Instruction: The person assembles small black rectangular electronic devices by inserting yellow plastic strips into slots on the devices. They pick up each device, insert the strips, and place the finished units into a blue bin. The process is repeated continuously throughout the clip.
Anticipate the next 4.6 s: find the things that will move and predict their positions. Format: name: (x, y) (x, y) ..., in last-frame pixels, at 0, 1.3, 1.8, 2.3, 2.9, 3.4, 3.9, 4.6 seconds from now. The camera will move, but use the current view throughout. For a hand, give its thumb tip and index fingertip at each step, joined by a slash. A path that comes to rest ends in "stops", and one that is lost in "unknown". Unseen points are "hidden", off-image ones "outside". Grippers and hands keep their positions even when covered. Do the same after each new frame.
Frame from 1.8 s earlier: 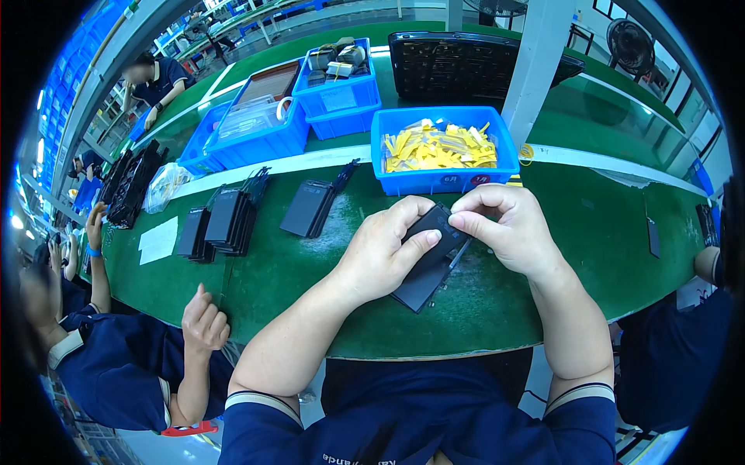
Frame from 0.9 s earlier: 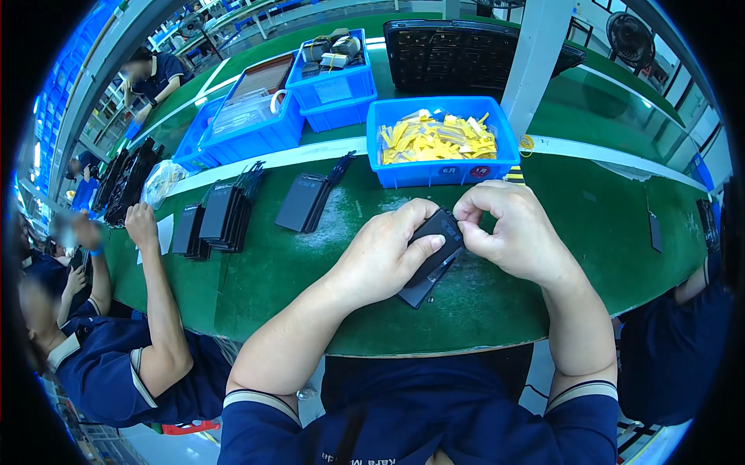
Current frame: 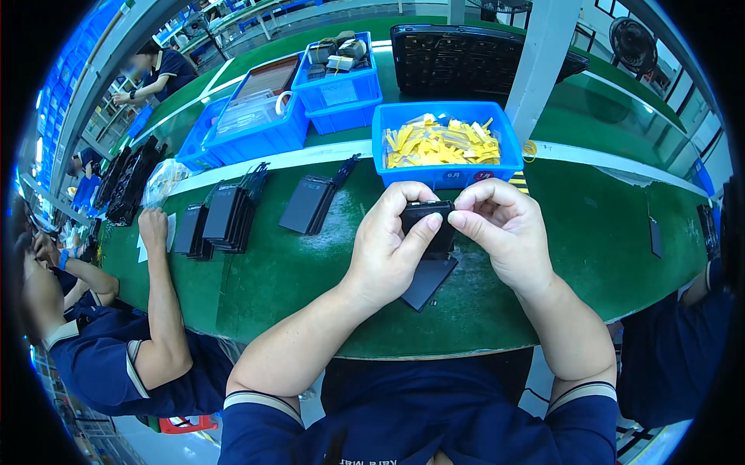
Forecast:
flat black rectangular device: (430, 228) (429, 243) (415, 230) (408, 226) (410, 224) (426, 277) stops
flat black rectangular device: (305, 203) (305, 203) (305, 203) (305, 203) (305, 203) (305, 203) (312, 199) (429, 232)
left hand: (437, 220)/(429, 201) (447, 249)/(441, 214) (419, 218)/(405, 192) (417, 209)/(403, 184) (427, 206)/(412, 186) (421, 221)/(425, 187) (321, 203)/(294, 177) (439, 240)/(435, 202)
right hand: (454, 218)/(458, 211) (452, 235)/(456, 220) (436, 237)/(436, 235) (442, 238)/(440, 235) (445, 241)/(451, 239) (463, 208)/(464, 206) (455, 220)/(457, 217) (462, 213)/(461, 205)

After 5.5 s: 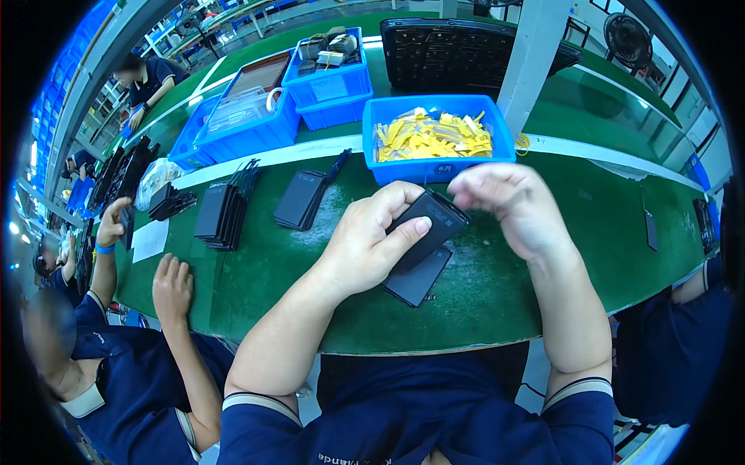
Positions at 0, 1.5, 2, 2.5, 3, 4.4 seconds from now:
flat black rectangular device: (424, 230) (421, 241) (421, 224) (422, 240) (428, 243) (407, 222)
left hand: (425, 223)/(423, 207) (437, 232)/(431, 201) (429, 214)/(423, 200) (434, 230)/(427, 218) (443, 242)/(435, 216) (416, 204)/(404, 186)
right hand: (472, 176)/(456, 184) (448, 226)/(449, 208) (446, 213)/(449, 207) (446, 233)/(453, 226) (448, 236)/(450, 223) (439, 235)/(441, 231)

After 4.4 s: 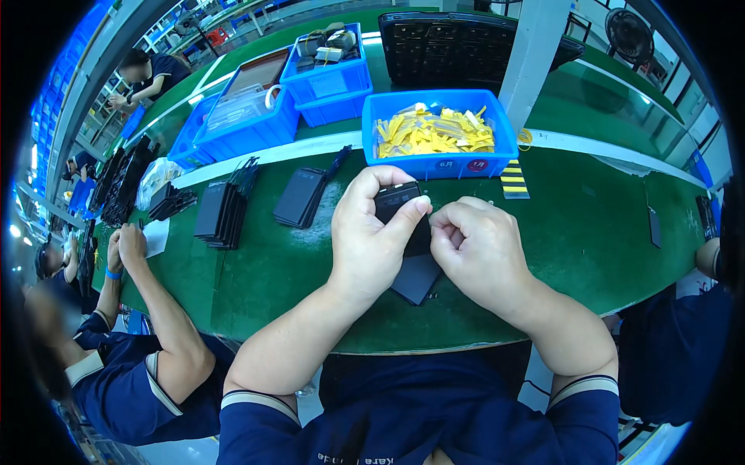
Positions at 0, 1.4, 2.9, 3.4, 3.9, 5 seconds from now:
flat black rectangular device: (406, 220) (420, 279) stops
flat black rectangular device: (298, 195) (386, 182) (424, 228) (427, 230) (423, 236) (424, 242)
left hand: (416, 201)/(404, 183) (400, 201)/(379, 153) (429, 231)/(427, 201) (429, 233)/(426, 203) (435, 232)/(429, 192) (436, 235)/(431, 224)
right hand: (440, 232)/(442, 228) (458, 198)/(454, 188) (459, 209)/(455, 210) (465, 214)/(462, 207) (450, 220)/(448, 198) (445, 240)/(449, 228)

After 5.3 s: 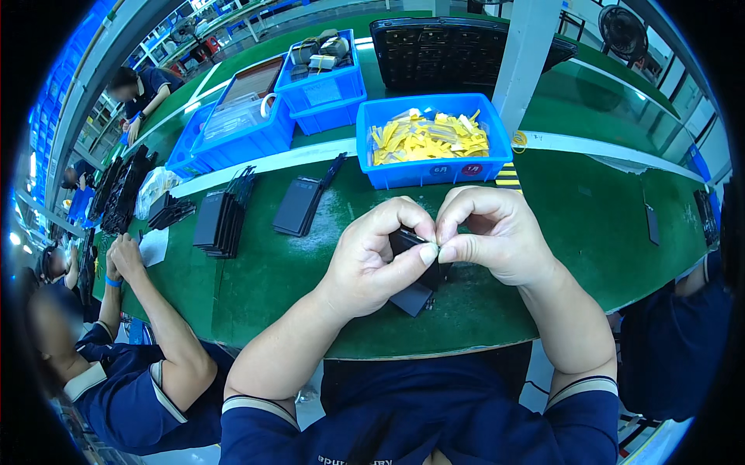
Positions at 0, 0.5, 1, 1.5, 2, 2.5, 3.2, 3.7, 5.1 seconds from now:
flat black rectangular device: (417, 256) (397, 230) (390, 225) (395, 225) (417, 286) stops
flat black rectangular device: (296, 206) (296, 206) (296, 206) (296, 206) (296, 206) (304, 197) (410, 218) (422, 241) (422, 234)
left hand: (433, 252)/(429, 239) (411, 224)/(392, 189) (403, 210)/(383, 182) (412, 209)/(393, 189) (433, 251)/(438, 223) (316, 217)/(288, 188) (420, 232)/(405, 190) (430, 241)/(421, 212) (424, 238)/(415, 204)
right hand: (438, 256)/(443, 240) (424, 235)/(424, 229) (426, 237)/(426, 238) (437, 239)/(438, 235) (448, 211)/(449, 209) (443, 222)/(444, 217) (453, 199)/(450, 191) (454, 211)/(448, 198) (454, 217)/(450, 209)

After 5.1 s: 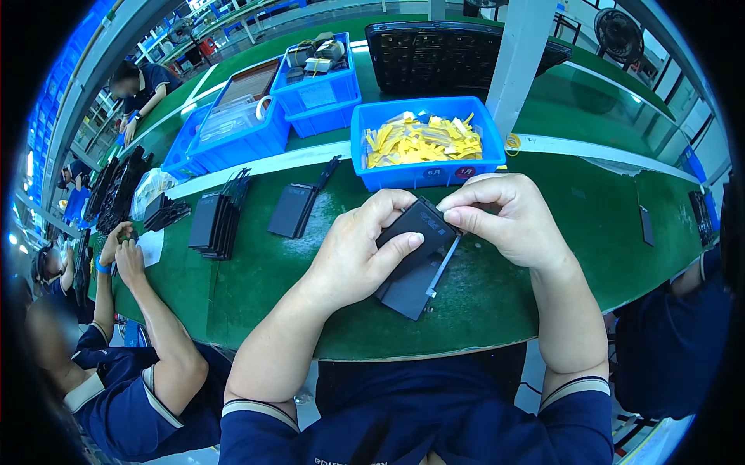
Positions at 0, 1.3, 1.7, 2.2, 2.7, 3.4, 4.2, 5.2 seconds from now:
flat black rectangular device: (416, 235) (406, 229) (407, 241) (415, 260) (392, 229) (389, 228) (417, 287) (417, 287)
flat black rectangular device: (291, 209) (291, 209) (291, 209) (291, 209) (291, 209) (291, 209) (291, 209) (376, 199)
left hand: (417, 240)/(409, 206) (415, 222)/(408, 204) (422, 231)/(416, 220) (434, 256)/(429, 242) (406, 225)/(387, 191) (403, 213)/(384, 190) (425, 250)/(429, 219) (388, 209)/(372, 161)
right hand: (447, 219)/(444, 211) (432, 221)/(439, 211) (431, 235)/(439, 226) (436, 256)/(444, 241) (419, 236)/(418, 221) (426, 245)/(428, 239) (445, 209)/(447, 209) (445, 205)/(442, 197)

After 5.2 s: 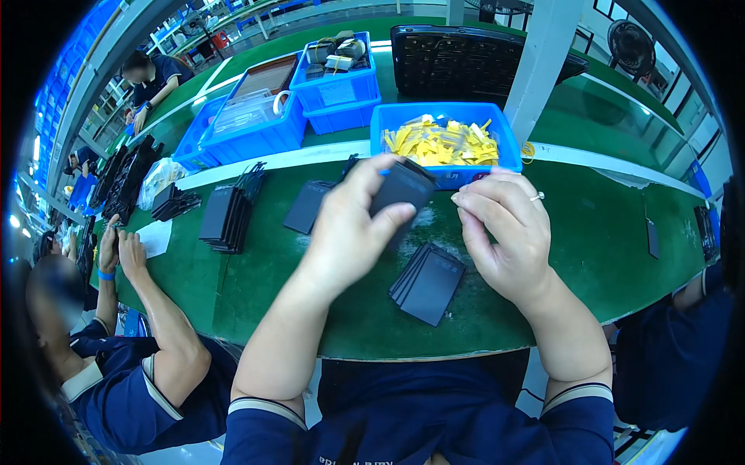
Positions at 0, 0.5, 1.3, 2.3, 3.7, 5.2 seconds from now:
flat black rectangular device: (396, 200) (436, 234) (426, 232) (433, 243) (432, 256) (411, 229)
left hand: (406, 211)/(392, 162) (441, 244)/(437, 197) (423, 221)/(422, 197) (432, 238)/(431, 212) (445, 251)/(442, 239) (425, 213)/(409, 191)
right hand: (464, 209)/(463, 201) (465, 212)/(464, 204) (518, 159)/(505, 151) (471, 228)/(466, 220) (453, 260)/(458, 250) (443, 248)/(447, 243)

